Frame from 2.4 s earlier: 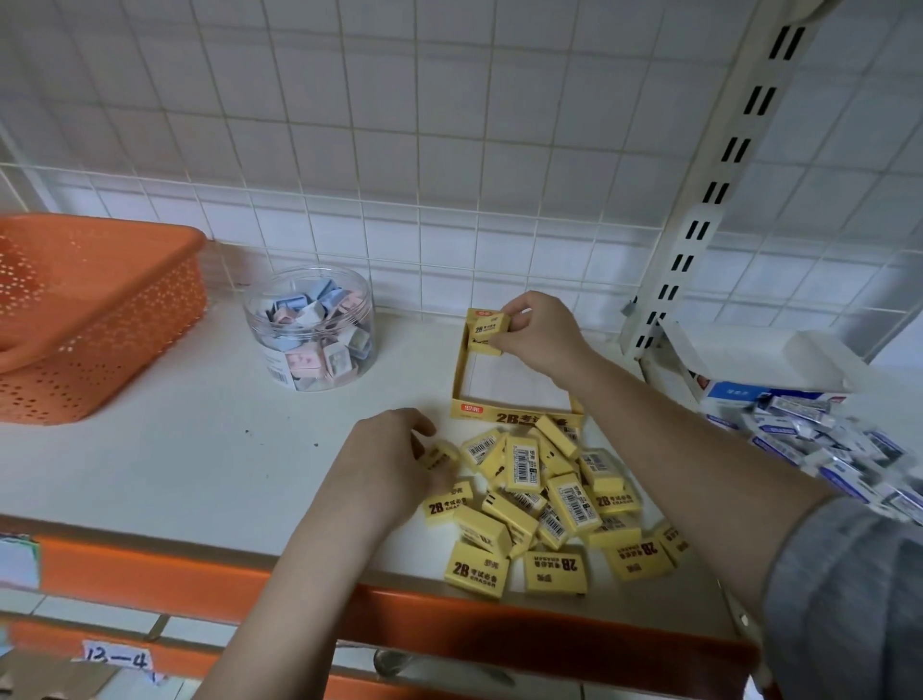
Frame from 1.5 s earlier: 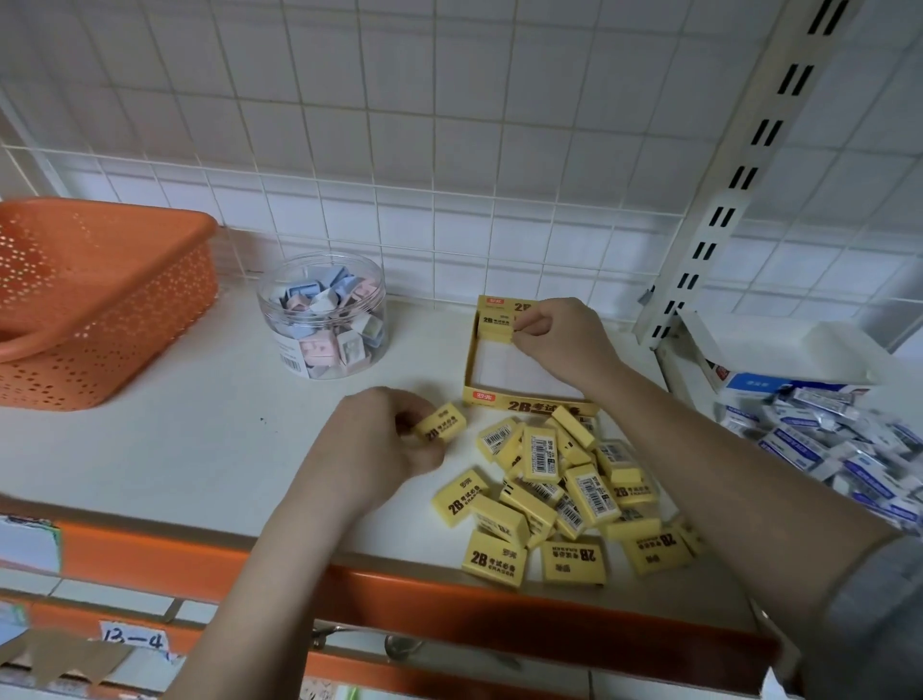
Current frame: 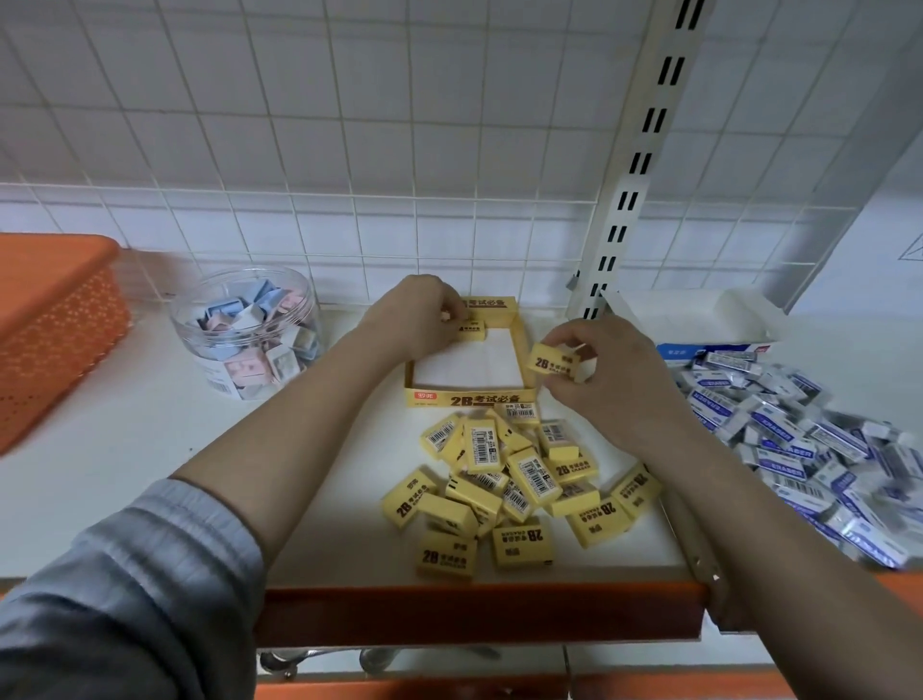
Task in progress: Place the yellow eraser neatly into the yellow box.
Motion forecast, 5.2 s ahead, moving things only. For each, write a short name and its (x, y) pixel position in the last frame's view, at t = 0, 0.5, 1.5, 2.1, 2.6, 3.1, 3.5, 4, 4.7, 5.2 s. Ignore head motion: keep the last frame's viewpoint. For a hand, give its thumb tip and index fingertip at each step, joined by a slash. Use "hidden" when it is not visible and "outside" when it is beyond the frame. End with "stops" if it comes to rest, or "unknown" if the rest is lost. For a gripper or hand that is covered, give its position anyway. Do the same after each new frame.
yellow 2B eraser: (554, 361) (505, 313) (466, 324) stops
yellow 2B eraser: (443, 434) (442, 431) (428, 431) (409, 382) (422, 317) (504, 318) (505, 327) (511, 323) (503, 327) (496, 329)
yellow 2B eraser: (482, 445) (482, 445) (482, 445) (477, 444) (498, 413) (565, 418) (576, 420) (587, 393) (590, 372) (558, 335)
left hand: (453, 317)/(461, 319) (454, 419)/(453, 415) (425, 445)/(442, 404) (390, 378)/(412, 368) (420, 306)/(432, 304) (505, 320)/(510, 305) (506, 312)/(518, 309) (503, 337)/(484, 332) (507, 318)/(511, 318) (456, 332)/(465, 333)
right hand: (542, 373)/(540, 347) (500, 322)/(499, 300) (482, 317)/(476, 309) (461, 448)/(459, 415) (473, 441)/(486, 392) (547, 443)/(554, 388) (558, 444)/(564, 388) (573, 413)/(565, 357) (580, 392)/(569, 332) (556, 354)/(547, 290)

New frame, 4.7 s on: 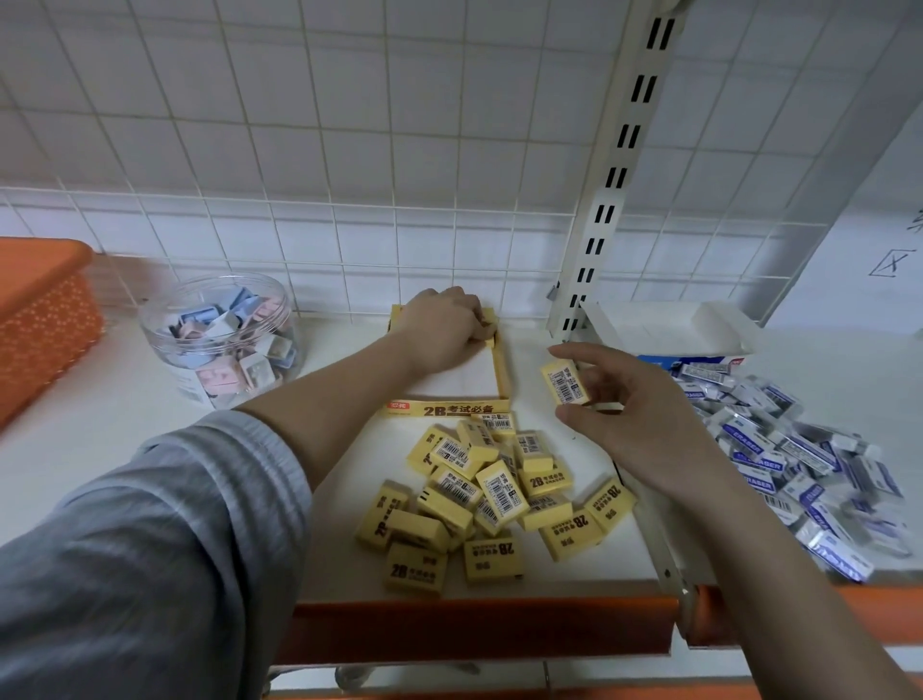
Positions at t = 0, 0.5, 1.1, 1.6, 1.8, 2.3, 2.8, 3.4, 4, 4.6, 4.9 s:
yellow 2B eraser: (564, 384) (533, 346) (491, 337) (493, 316) (479, 324) (476, 334) stops
yellow 2B eraser: (428, 449) (428, 449) (423, 456) (383, 420) (378, 420) (359, 399) (349, 390) (419, 346) (412, 350) stops
yellow 2B eraser: (477, 440) (477, 440) (477, 440) (477, 440) (477, 440) (477, 440) (477, 440) (474, 430) (499, 430) (504, 391) (503, 387)
left hand: (487, 328)/(491, 328) (434, 342)/(444, 342) (417, 474)/(457, 421) (403, 443)/(403, 385) (401, 427)/(399, 397) (353, 413)/(358, 374) (354, 416)/(358, 370) (394, 338)/(419, 319) (403, 352)/(400, 341) (392, 434)/(403, 429) (384, 550)/(418, 482)
right hand: (554, 403)/(542, 344) (532, 365)/(522, 301) (489, 340)/(479, 306) (491, 324)/(494, 295) (477, 330)/(483, 307) (478, 326)/(477, 313) (476, 332)/(468, 327) (445, 443)/(454, 406) (503, 424)/(492, 394) (502, 382)/(499, 377) (506, 369)/(489, 369)

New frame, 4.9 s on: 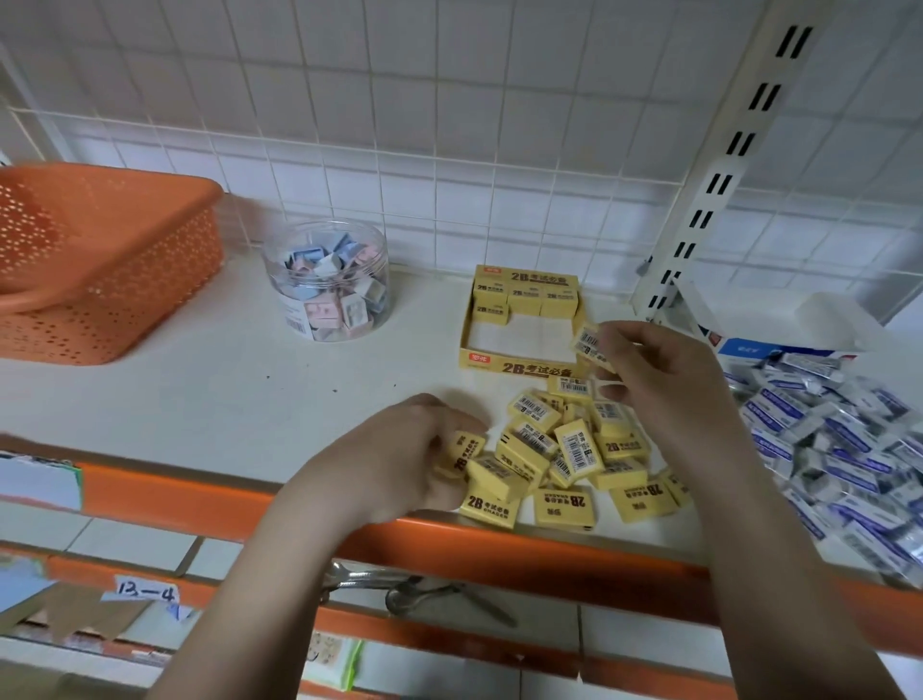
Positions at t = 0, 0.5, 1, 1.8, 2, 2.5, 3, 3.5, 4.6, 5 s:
yellow 2B eraser: (594, 346) (586, 352) (543, 277) (496, 302) stops
yellow 2B eraser: (463, 452) (443, 414) (439, 363) (414, 346) (416, 347) (408, 339) (483, 285) (543, 310) (526, 316) (526, 316)
yellow 2B eraser: (578, 449) (578, 449) (578, 449) (578, 449) (578, 449) (578, 449) (578, 452) (604, 422) (672, 392) (653, 367)
yellow 2B eraser: (535, 410) (535, 410) (535, 410) (535, 410) (535, 410) (535, 410) (535, 410) (535, 410) (536, 413) (518, 387)
left hand: (461, 483)/(497, 428) (454, 423)/(451, 373) (443, 376)/(447, 362) (416, 358)/(416, 333) (418, 358)/(419, 331) (408, 354)/(410, 326) (479, 290)/(482, 270) (534, 309)/(544, 293) (538, 430)/(563, 401) (514, 397)/(520, 380)
right hand: (600, 329)/(582, 328) (575, 375)/(585, 323) (551, 277)/(543, 267) (497, 290)/(491, 280) (495, 291)/(489, 280) (494, 310)/(488, 288) (528, 422)/(528, 400) (590, 429)/(596, 400) (667, 382)/(656, 379) (657, 371)/(647, 339)

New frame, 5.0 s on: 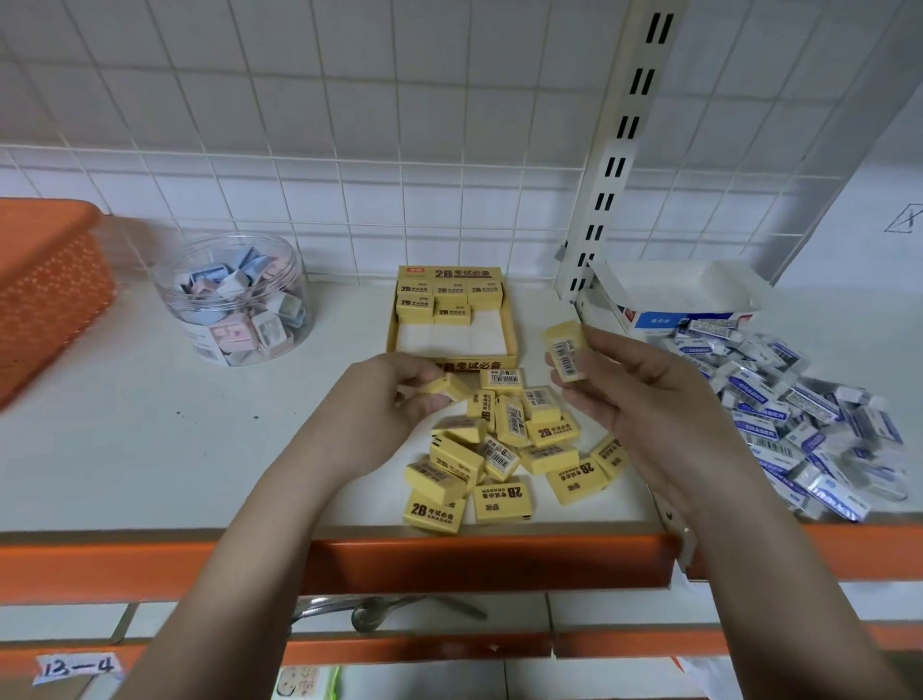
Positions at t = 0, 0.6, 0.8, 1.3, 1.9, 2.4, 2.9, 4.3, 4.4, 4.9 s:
yellow 2B eraser: (567, 352) (483, 299) (464, 297) (450, 306) stops
yellow 2B eraser: (447, 387) (382, 392) (372, 406) (362, 365) (459, 296) (489, 298) (486, 315) stops
yellow 2B eraser: (542, 403) (542, 403) (542, 403) (542, 403) (546, 403) (545, 402) (553, 393) (551, 366) (555, 358) (517, 291)
left hand: (445, 398)/(449, 380) (392, 397)/(391, 380) (386, 407)/(382, 387) (371, 384)/(362, 336) (460, 307)/(460, 288) (489, 293)/(493, 278) (490, 312)/(500, 300) (478, 396)/(484, 387) (483, 428)/(490, 410) (473, 435)/(472, 423)
right hand: (572, 355)/(559, 326) (475, 313)/(478, 277) (461, 309)/(464, 279) (469, 322)/(469, 305) (507, 418)/(518, 388) (536, 404)/(533, 388) (553, 395)/(549, 378) (563, 384)/(547, 345) (571, 376)/(554, 340) (523, 267)/(519, 287)

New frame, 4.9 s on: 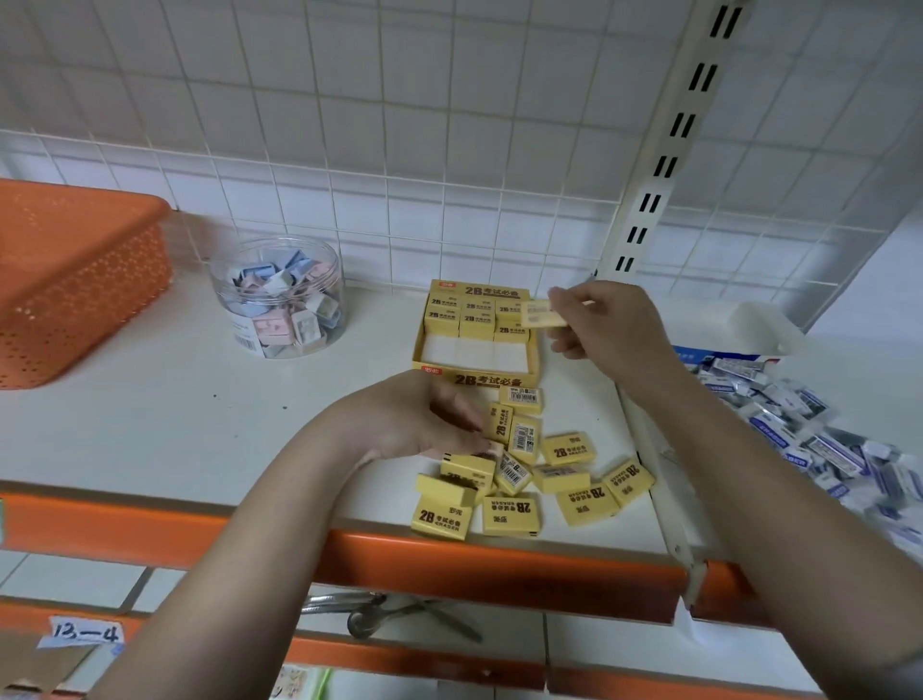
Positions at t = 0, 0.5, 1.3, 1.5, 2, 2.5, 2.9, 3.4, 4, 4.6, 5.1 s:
yellow 2B eraser: (544, 313) (523, 318) (516, 330) stops
yellow 2B eraser: (476, 446) (438, 402) (404, 371) (396, 368) (382, 366) (383, 368) (402, 311) (442, 332) stops
yellow 2B eraser: (567, 449) (567, 449) (567, 449) (567, 449) (567, 449) (567, 449) (567, 449) (567, 449) (562, 446) (566, 438) (583, 394)
yellow 2B eraser: (467, 468) (467, 468) (467, 468) (467, 468) (467, 468) (467, 468) (467, 468) (467, 468) (467, 468) (474, 470) (449, 408)
left hand: (488, 447)/(488, 436) (428, 398)/(436, 392) (394, 357)/(398, 372) (377, 347)/(393, 381) (356, 359)/(380, 367) (378, 379)/(386, 352) (399, 313)/(404, 302) (436, 322)/(434, 307) (434, 332)/(429, 323) (501, 455)/(498, 443) (450, 385)/(452, 405)
right hand: (552, 291)/(546, 310) (527, 305)/(526, 303) (509, 317)/(512, 314) (508, 337)/(510, 310) (515, 309)/(520, 310) (510, 326)/(510, 305) (514, 324)/(508, 306) (548, 338)/(535, 335) (540, 458)/(527, 427) (549, 435)/(554, 421) (560, 413)/(565, 358)

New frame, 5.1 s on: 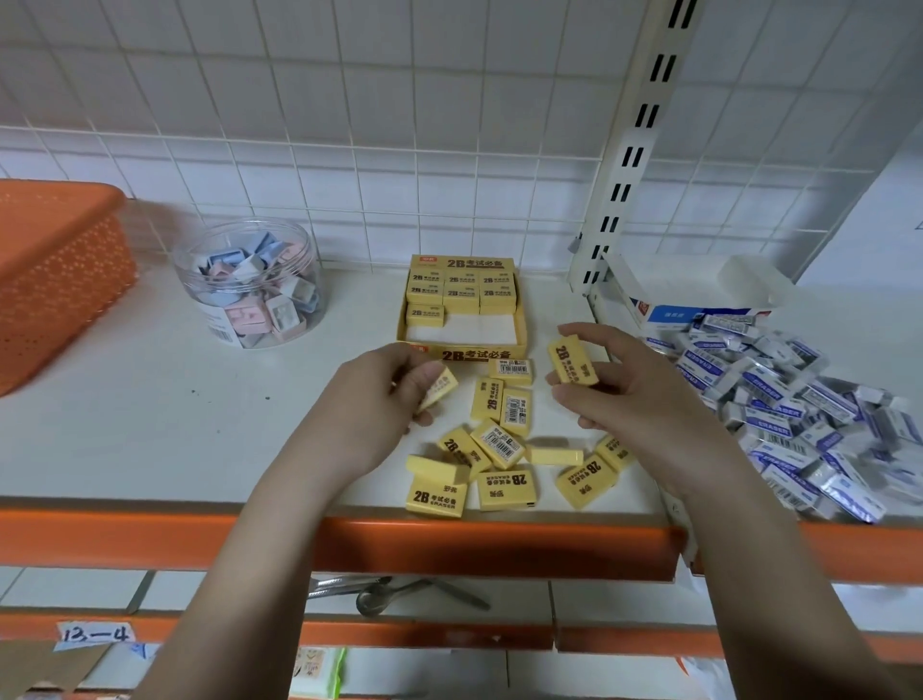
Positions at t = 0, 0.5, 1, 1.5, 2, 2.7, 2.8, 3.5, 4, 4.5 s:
yellow 2B eraser: (573, 361) (469, 289) (425, 305) stops
yellow 2B eraser: (437, 385) (385, 360) (360, 366) (379, 354) (466, 306) (464, 318) stops
yellow 2B eraser: (555, 455) (555, 455) (555, 455) (555, 455) (557, 453) (558, 419) (563, 410) (577, 362) (545, 351) (511, 334)
yellow 2B eraser: (437, 469) (437, 469) (437, 469) (437, 469) (437, 469) (437, 469) (437, 469) (442, 472) (420, 380) (383, 390)
left hand: (436, 362)/(440, 382) (395, 356)/(403, 346) (376, 376)/(369, 345) (388, 371)/(379, 347) (468, 312)/(468, 286) (461, 314)/(454, 296) (443, 305)/(453, 293) (454, 503)/(472, 459) (418, 370)/(429, 376) (396, 400)/(398, 361)
right hand: (551, 383)/(553, 325) (468, 290)/(470, 274) (427, 309)/(429, 290) (472, 361)/(472, 344) (532, 481)/(524, 449) (541, 422)/(549, 418) (549, 410)/(554, 409) (565, 374)/(563, 331) (543, 350)/(542, 337) (510, 347)/(506, 334)

